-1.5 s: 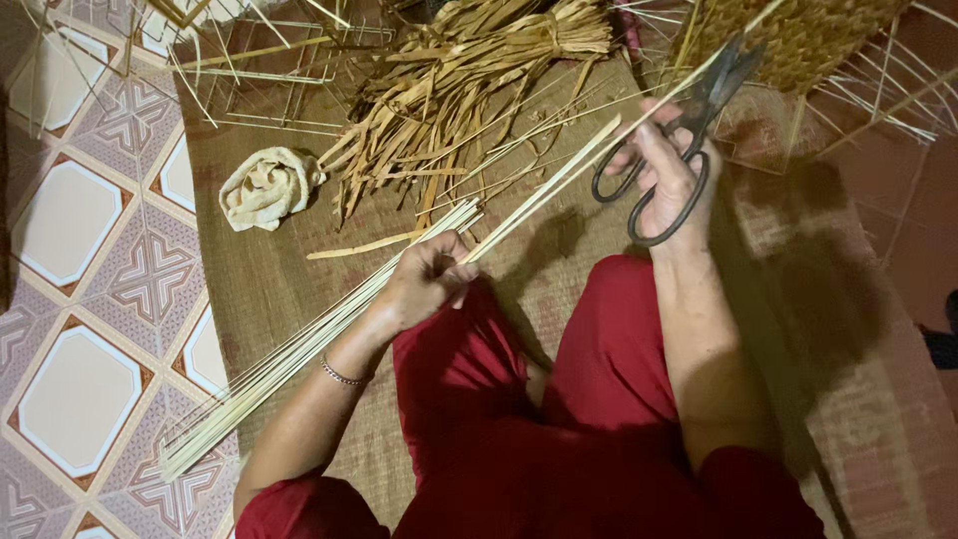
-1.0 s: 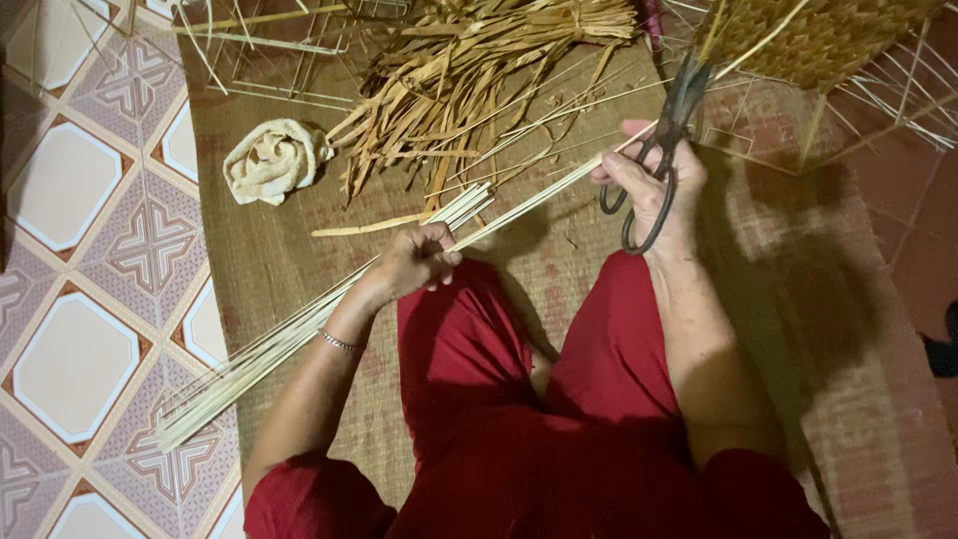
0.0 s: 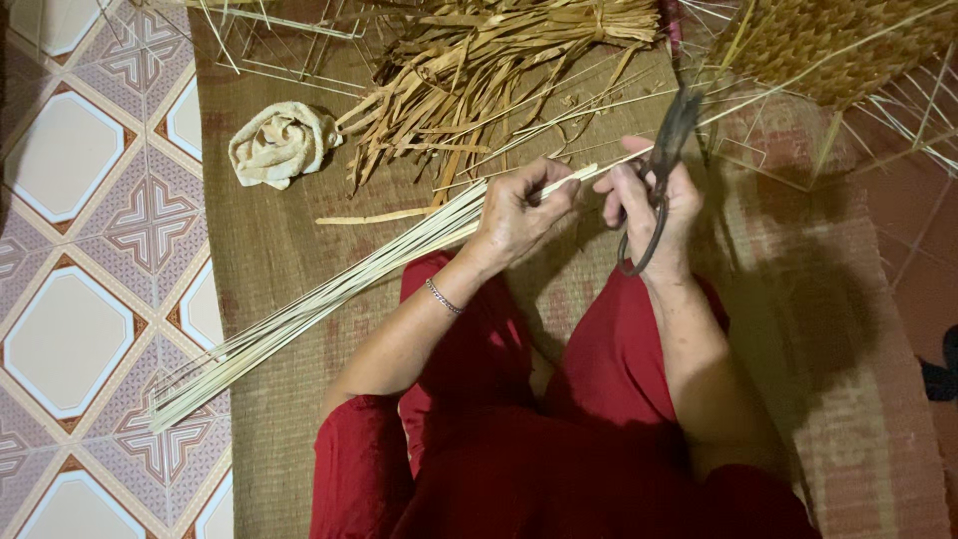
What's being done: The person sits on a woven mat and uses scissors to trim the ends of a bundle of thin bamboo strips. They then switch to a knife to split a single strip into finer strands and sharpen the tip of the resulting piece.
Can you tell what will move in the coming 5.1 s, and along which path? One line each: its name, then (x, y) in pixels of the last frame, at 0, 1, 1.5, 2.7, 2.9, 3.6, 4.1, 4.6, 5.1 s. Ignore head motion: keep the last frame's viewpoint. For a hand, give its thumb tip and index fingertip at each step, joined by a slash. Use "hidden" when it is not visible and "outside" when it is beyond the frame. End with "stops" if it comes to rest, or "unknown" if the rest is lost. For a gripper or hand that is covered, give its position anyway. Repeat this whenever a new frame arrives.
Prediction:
black metal scissors: (663, 162) (592, 210) (587, 220) (595, 199) (647, 176) (643, 206) (634, 237) (627, 243) (624, 250)
pair of long bamboo strips: (442, 240) (406, 251) (393, 262) (377, 271) (368, 276) hidden hidden hidden hidden
left hand: (573, 187)/(572, 182) (547, 188)/(547, 182) (544, 202)/(552, 191) (502, 191)/(509, 187) (491, 189)/(495, 182) (482, 203)/(479, 186) (504, 135)/(491, 108) (506, 139)/(516, 120) (537, 136)/(541, 118)
right hand: (620, 170)/(625, 146) (586, 203)/(572, 208) (582, 210)/(565, 222) (605, 177)/(566, 201) (643, 155)/(618, 169) (624, 223)/(635, 205) (634, 249)/(632, 232) (627, 255)/(626, 236) (621, 263)/(622, 243)

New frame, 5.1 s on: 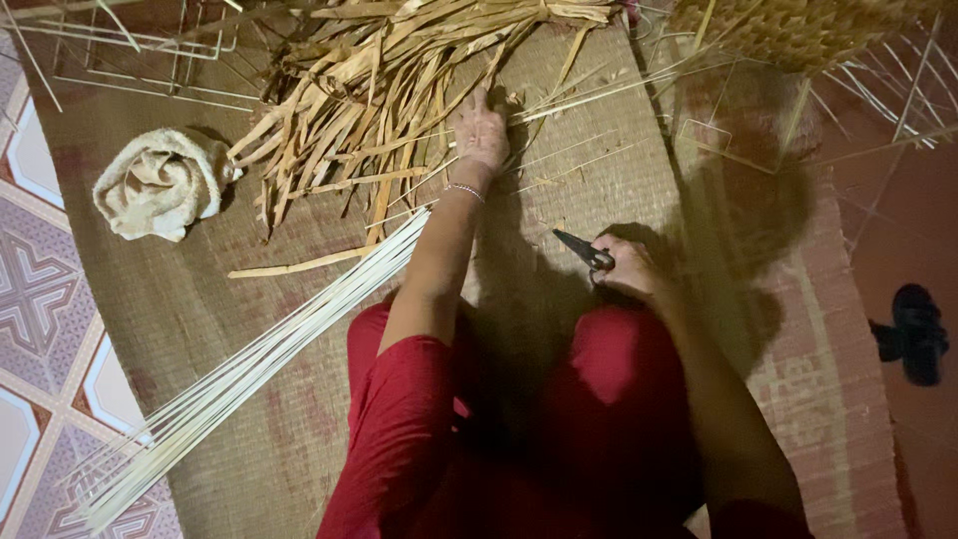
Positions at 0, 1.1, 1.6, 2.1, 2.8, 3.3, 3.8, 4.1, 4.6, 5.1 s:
black metal scissors: (597, 259) (601, 258) (599, 268) (613, 271) (615, 269) (621, 267) (628, 265) stops
small bunch of short bamboo strips: (599, 91) (560, 121) (550, 142) (448, 81) (535, 164) (419, 292) (328, 346) (301, 312) (356, 298) (345, 279)
left hand: (492, 128)/(495, 104) (508, 150)/(514, 124) (502, 163)/(500, 157) (430, 95)/(439, 90) (528, 206)/(523, 200) (444, 251)/(458, 246) (315, 290)/(328, 281) (354, 276)/(368, 264) (431, 265)/(445, 259) (460, 262)/(474, 256)
right hand: (595, 275)/(595, 250) (603, 273)/(603, 248) (610, 275)/(608, 259) (614, 278)/(625, 270) (619, 291)/(622, 282) (562, 292)/(561, 243) (542, 279)/(503, 273) (508, 292)/(500, 288) (550, 263)/(532, 243) (534, 259)/(524, 255)

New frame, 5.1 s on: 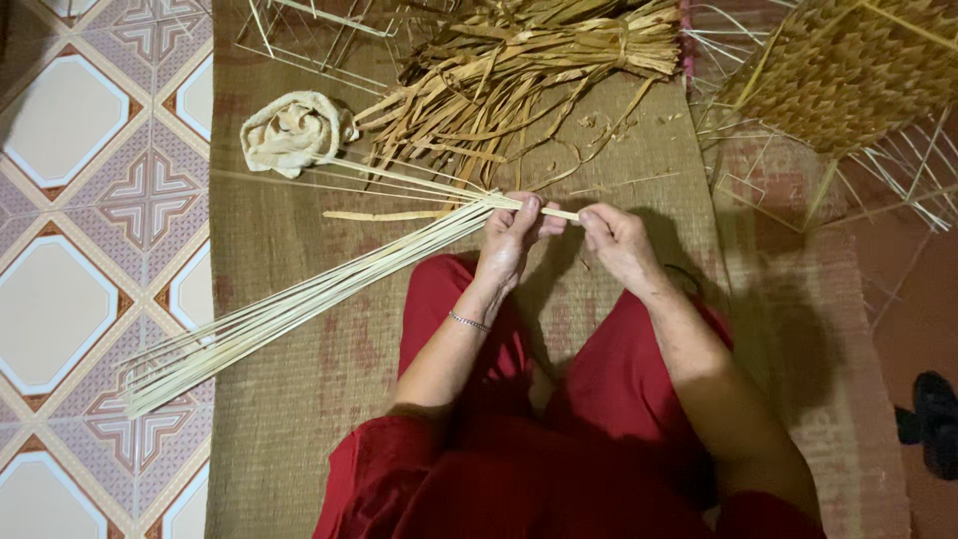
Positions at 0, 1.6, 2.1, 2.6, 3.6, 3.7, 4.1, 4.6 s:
wooden-handled knife: hidden hidden hidden outside (787, 188) (779, 180) (762, 195) (756, 238)
small bunch of short bamboo strips: (442, 190) (431, 122) (421, 118) (442, 145) (491, 221) (491, 233) stops
left hand: (530, 201)/(541, 200) (523, 166)/(533, 169) (515, 161)/(523, 165) (522, 173)/(526, 172) (551, 243)/(555, 236) (560, 236)/(563, 224) (553, 247)/(562, 221) (590, 216)/(592, 207)

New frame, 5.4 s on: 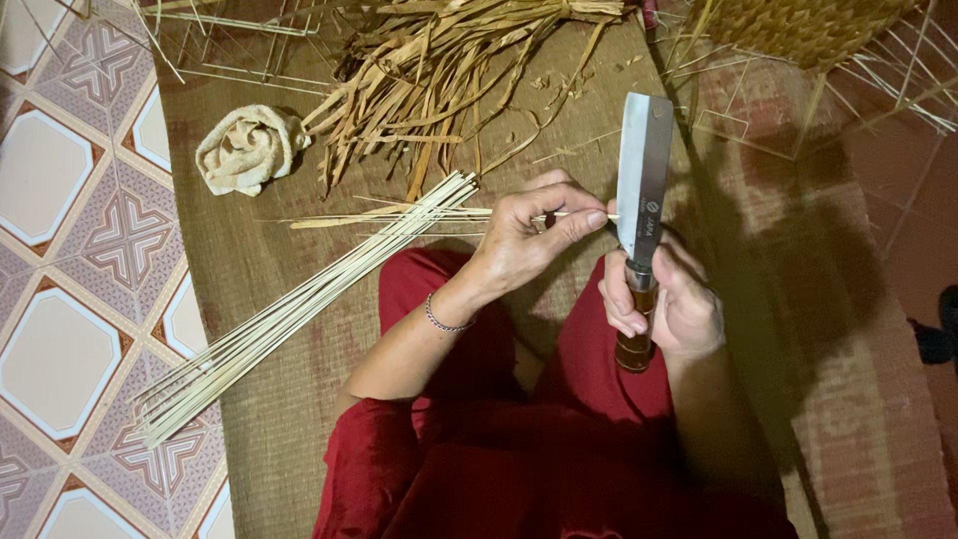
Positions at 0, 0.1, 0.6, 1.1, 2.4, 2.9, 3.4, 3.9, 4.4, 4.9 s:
wooden-handled knife: (641, 232) (644, 233) (644, 237) (641, 238) (630, 231) (610, 235) (632, 219) (596, 214) (603, 239) (583, 128)
thin bamboo strip: (539, 216) (542, 217) (544, 219) (542, 221) (545, 222) (596, 223) (648, 206) (705, 182) (558, 161) (370, 133)
fine bamboo strand: hidden hidden hidden hidden hidden hidden hidden (728, 185) (528, 171) (348, 159)
left hand: (598, 225)/(603, 214) (600, 223)/(602, 213) (601, 223)/(602, 215) (600, 226)/(602, 224) (590, 220)/(588, 225) (573, 225)/(568, 229) (543, 204)/(515, 220) (566, 202)/(553, 193) (569, 139)/(570, 131) (348, 111)/(380, 126)
right hand: (673, 246)/(613, 208) (674, 247)/(612, 208) (674, 254)/(613, 214) (669, 255)/(612, 218) (666, 237)/(612, 236) (637, 241)/(583, 224) (657, 228)/(598, 202) (616, 206)/(576, 193) (572, 162)/(558, 163) (579, 127)/(588, 101)

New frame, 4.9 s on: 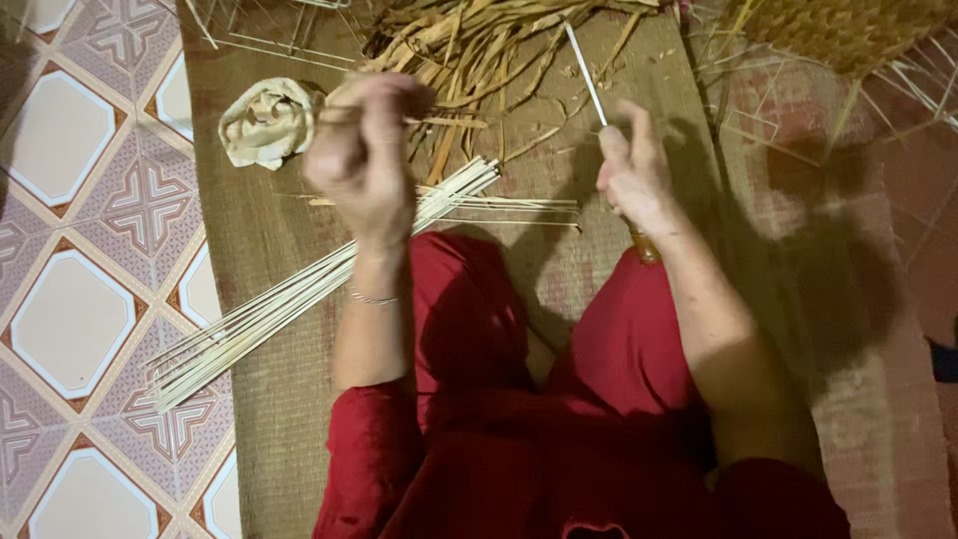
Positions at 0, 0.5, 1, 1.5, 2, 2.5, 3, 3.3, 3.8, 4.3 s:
wooden-handled knife: (608, 135) (717, 140) (688, 155) (657, 175) (694, 162) (644, 172) (659, 180) (653, 197) stops
thin bamboo strip: (404, 120) (501, 134) (543, 143) (563, 134) (551, 146) (529, 160) (541, 176) (544, 185) (552, 190) (550, 194)
fine bamboo strand: (404, 123) (501, 124) (520, 126) stops
left hand: (385, 97)/(415, 113) (516, 132)/(535, 123) (558, 160)/(559, 132) (551, 146)/(570, 109) (541, 156)/(561, 121) (531, 168)/(552, 136) (597, 177)/(599, 168) (605, 189)/(604, 177) (612, 192)/(609, 186) (611, 195)/(609, 187)
right hand: (604, 133)/(615, 109) (748, 114)/(718, 114) (709, 139)/(687, 123) (669, 162)/(647, 168) (720, 162)/(668, 125) (668, 186)/(619, 159) (687, 192)/(623, 156) (682, 213)/(619, 175) (690, 217)/(625, 183) (690, 216)/(621, 186)

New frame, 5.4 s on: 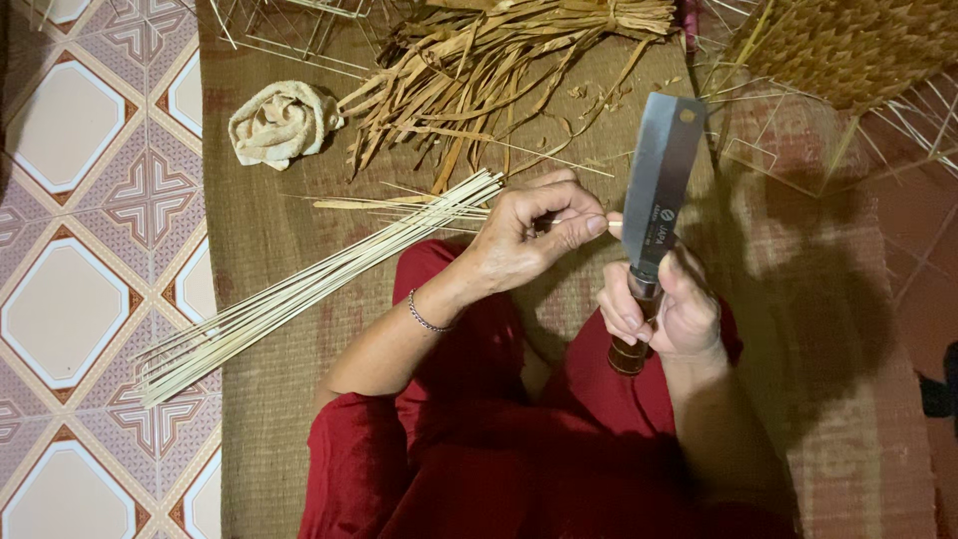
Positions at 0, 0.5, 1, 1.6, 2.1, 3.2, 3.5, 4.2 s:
wooden-handled knife: (650, 235) (643, 234) (632, 235) (630, 225) (634, 228) (628, 221) (645, 229) (643, 234)
left hand: (602, 226)/(603, 224) (600, 228)/(602, 230) (594, 231)/(592, 232) (591, 227)/(595, 222) (586, 222)/(577, 219) (593, 220)/(585, 216) (590, 227)/(594, 219) (587, 226)/(597, 221)
right hand: (679, 252)/(614, 219) (671, 252)/(609, 223) (663, 247)/(607, 239) (658, 241)/(607, 220) (667, 235)/(600, 216) (655, 232)/(598, 211) (670, 240)/(610, 207) (672, 251)/(611, 215)

